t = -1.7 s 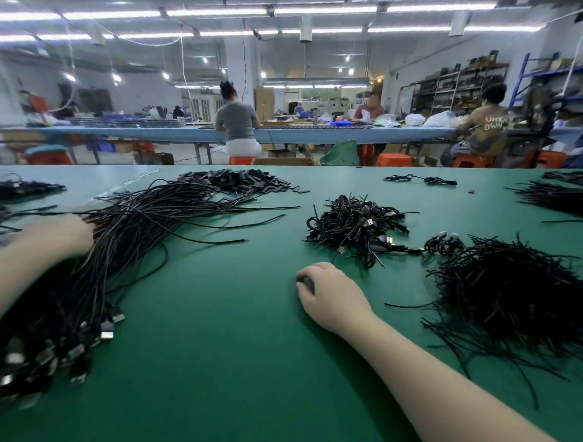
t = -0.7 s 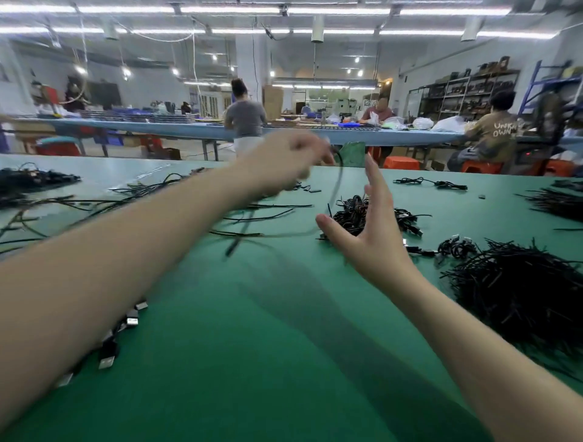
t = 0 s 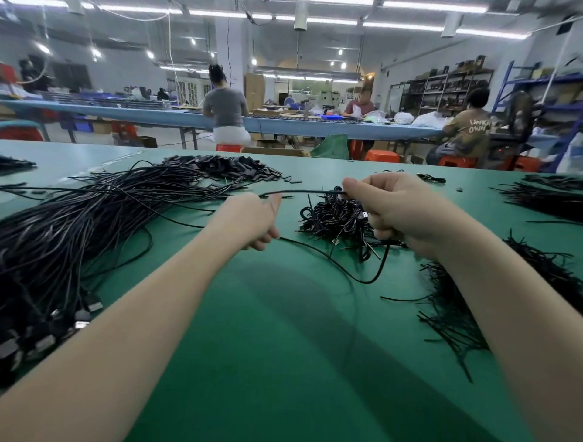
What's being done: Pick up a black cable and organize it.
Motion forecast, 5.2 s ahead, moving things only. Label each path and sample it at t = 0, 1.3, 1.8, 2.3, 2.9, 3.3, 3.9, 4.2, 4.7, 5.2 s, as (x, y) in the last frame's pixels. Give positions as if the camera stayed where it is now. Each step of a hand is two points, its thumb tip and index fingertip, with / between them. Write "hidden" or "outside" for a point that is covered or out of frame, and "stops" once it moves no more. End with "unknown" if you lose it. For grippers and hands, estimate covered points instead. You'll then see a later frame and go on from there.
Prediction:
black USB cable: (332, 260) (272, 213) (263, 177) (288, 199) (288, 239) (296, 194) (309, 240) (310, 241) (326, 235) (345, 253)
left hand: (277, 193)/(270, 233) (314, 164)/(322, 225) (267, 110)/(313, 132) (301, 165)/(324, 204) (328, 210)/(331, 265) (296, 155)/(330, 169) (322, 210)/(327, 230) (318, 203)/(326, 221) (334, 216)/(349, 235) (330, 249)/(351, 231)
right hand: (340, 178)/(350, 200) (297, 238)/(321, 263) (272, 246)/(263, 274) (325, 188)/(314, 202) (332, 201)/(347, 228) (301, 213)/(296, 241) (323, 244)/(317, 241) (313, 230)/(303, 246) (319, 243)/(322, 259) (341, 259)/(348, 272)

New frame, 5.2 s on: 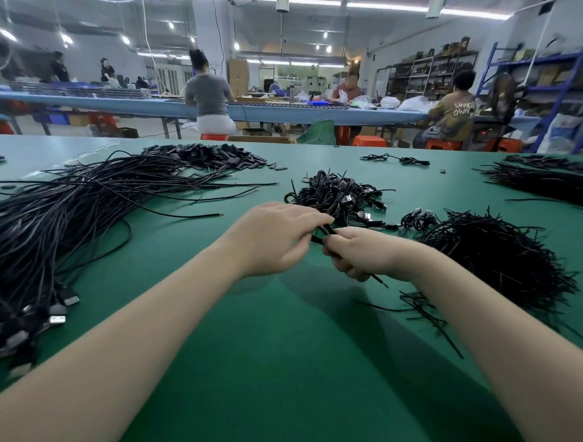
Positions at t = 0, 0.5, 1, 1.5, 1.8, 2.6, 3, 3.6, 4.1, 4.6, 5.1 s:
black USB cable: (326, 235) (313, 230) (264, 196) (283, 211) (285, 218) (326, 246) (292, 209) (291, 212) (295, 210) (296, 205) (280, 218)
black twist tie: (383, 308) (383, 308) (356, 300) (288, 235) (280, 232) (307, 238) (294, 220) (288, 231) (293, 228) (298, 209) (287, 213)
left hand: (311, 231)/(332, 213) (297, 232)/(297, 234) (262, 210)/(264, 228) (282, 225)/(273, 240) (286, 231)/(278, 234) (302, 241)/(288, 251) (287, 217)/(291, 223) (286, 220)/(289, 223) (288, 222)/(287, 231) (282, 193)/(293, 196) (288, 204)/(288, 214)
right hand: (323, 241)/(330, 253) (313, 226)/(335, 234) (348, 304)/(361, 304) (293, 223)/(295, 223) (289, 226)/(287, 226) (300, 223)/(308, 226) (298, 219)/(309, 221) (290, 227)/(288, 231) (300, 225)/(303, 234) (303, 209)/(307, 218) (299, 213)/(299, 218)

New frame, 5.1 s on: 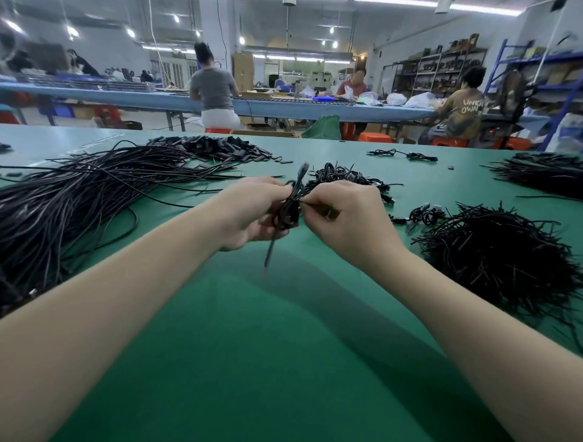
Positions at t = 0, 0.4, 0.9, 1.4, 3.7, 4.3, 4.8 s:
black USB cable: (290, 208) (304, 181) (293, 215) (307, 179) hidden hidden hidden
black twist tie: (298, 200) (311, 184) (310, 186) (309, 189) hidden hidden hidden
left hand: (297, 194)/(298, 203) (302, 196)/(321, 185) (298, 203)/(297, 213) (310, 199)/(319, 194) unknown
right hand: (309, 203)/(309, 208) (317, 188)/(317, 196) (312, 210)/(315, 214) (315, 190)/(315, 198) (290, 247)/(289, 241) (291, 247)/(290, 240) (292, 158)/(315, 80)

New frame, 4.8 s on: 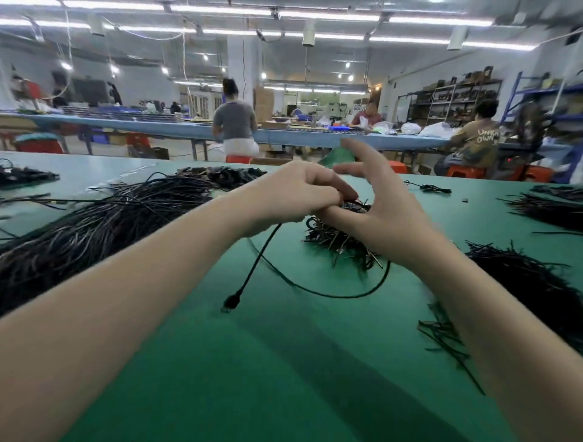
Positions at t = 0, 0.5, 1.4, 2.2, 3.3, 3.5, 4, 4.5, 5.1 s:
black USB cable: (314, 292) (343, 293) (288, 258) (298, 184) (282, 218) (294, 219) (282, 202) (265, 180) (298, 183)
left hand: (342, 202)/(361, 209) (297, 208)/(259, 243) (284, 165)/(304, 196) (289, 150)/(326, 174) (330, 184)/(338, 237) (319, 178)/(334, 216) (311, 161)/(330, 200) (266, 132)/(299, 153) (303, 125)/(337, 142)
right hand: (310, 204)/(332, 138) (340, 209)/(343, 224) (295, 296)/(299, 313) (316, 200)/(301, 222) (337, 204)/(347, 234) (319, 198)/(314, 220) (329, 185)/(319, 202) (378, 260)/(375, 278) (298, 232)/(287, 267)

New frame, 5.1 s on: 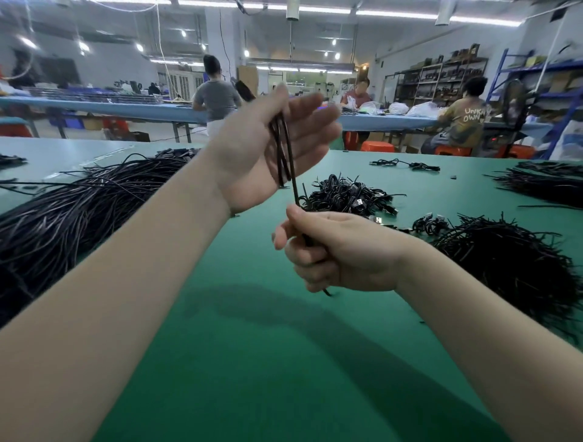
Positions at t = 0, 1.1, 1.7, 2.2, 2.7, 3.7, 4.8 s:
black USB cable: (283, 150) (283, 178) (300, 195) (308, 202) (305, 201) (348, 226) (320, 249)
left hand: (287, 87)/(325, 104) (297, 132)/(315, 145) (318, 158)/(325, 196) (328, 161)/(333, 197) (321, 157)/(336, 183) (311, 192)/(315, 173) (320, 251)/(311, 264)
right hand: (285, 205)/(274, 243) (296, 211)/(284, 224) (314, 199)/(309, 196) (309, 197)/(304, 211) (314, 184)/(292, 207) (339, 240)/(340, 243) (340, 247)/(337, 249)

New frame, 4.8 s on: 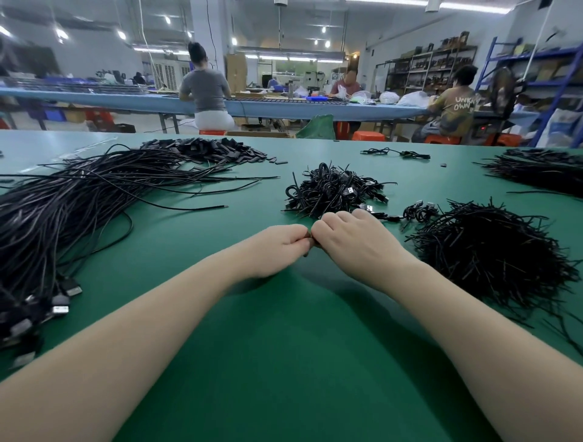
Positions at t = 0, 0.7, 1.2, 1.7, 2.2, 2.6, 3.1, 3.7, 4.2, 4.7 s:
black USB cable: (311, 237) (287, 203) (285, 208) (286, 210) (286, 202) (289, 204) (297, 217) (293, 190) (296, 195) (298, 198)
black twist tie: hidden hidden hidden (406, 282) (306, 190) (289, 189) (287, 208) (298, 207) (293, 208) (297, 213)
left hand: (310, 239)/(301, 253) (282, 207)/(277, 224) (281, 212)/(277, 226) (284, 214)/(288, 228) (283, 213)/(280, 227) (289, 212)/(286, 227) (300, 221)/(287, 231) (289, 198)/(295, 207) (291, 203)/(292, 210) (293, 207)/(294, 213)
right hand: (330, 235)/(327, 237) (449, 223)/(452, 216) (396, 300)/(414, 298) (408, 273)/(397, 265) (306, 192)/(300, 186) (294, 188)/(287, 186) (288, 199)/(284, 201) (297, 208)/(297, 210) (291, 208)/(293, 216) (295, 219)/(295, 224)

